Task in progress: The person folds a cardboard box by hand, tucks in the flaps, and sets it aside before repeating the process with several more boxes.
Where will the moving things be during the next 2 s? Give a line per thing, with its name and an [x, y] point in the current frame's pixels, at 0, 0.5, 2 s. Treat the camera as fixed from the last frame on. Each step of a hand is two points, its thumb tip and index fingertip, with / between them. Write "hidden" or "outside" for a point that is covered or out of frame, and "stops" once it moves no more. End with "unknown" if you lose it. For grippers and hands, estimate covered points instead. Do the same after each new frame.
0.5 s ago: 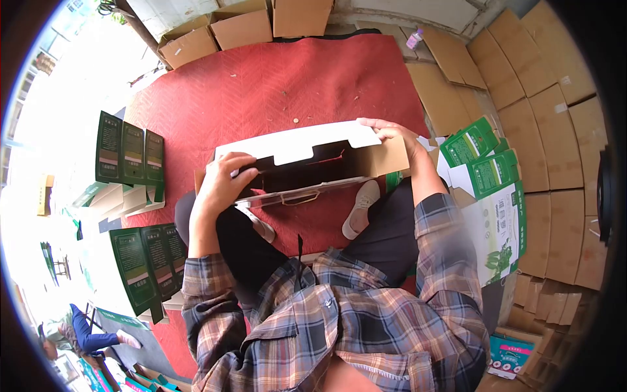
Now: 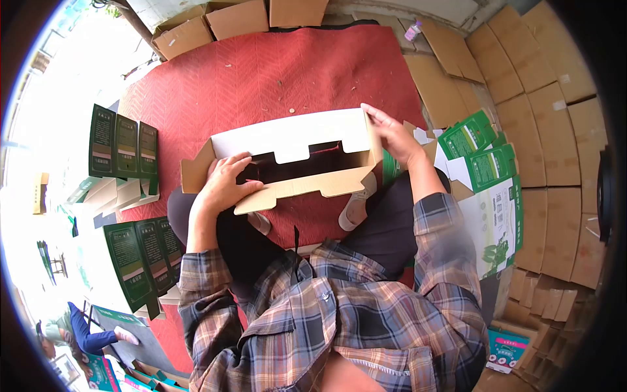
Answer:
left hand: [259, 184]/[249, 156] [196, 187]/[188, 157] [269, 184]/[256, 155]
right hand: [368, 124]/[361, 105] [354, 140]/[358, 105] [329, 163]/[329, 143]

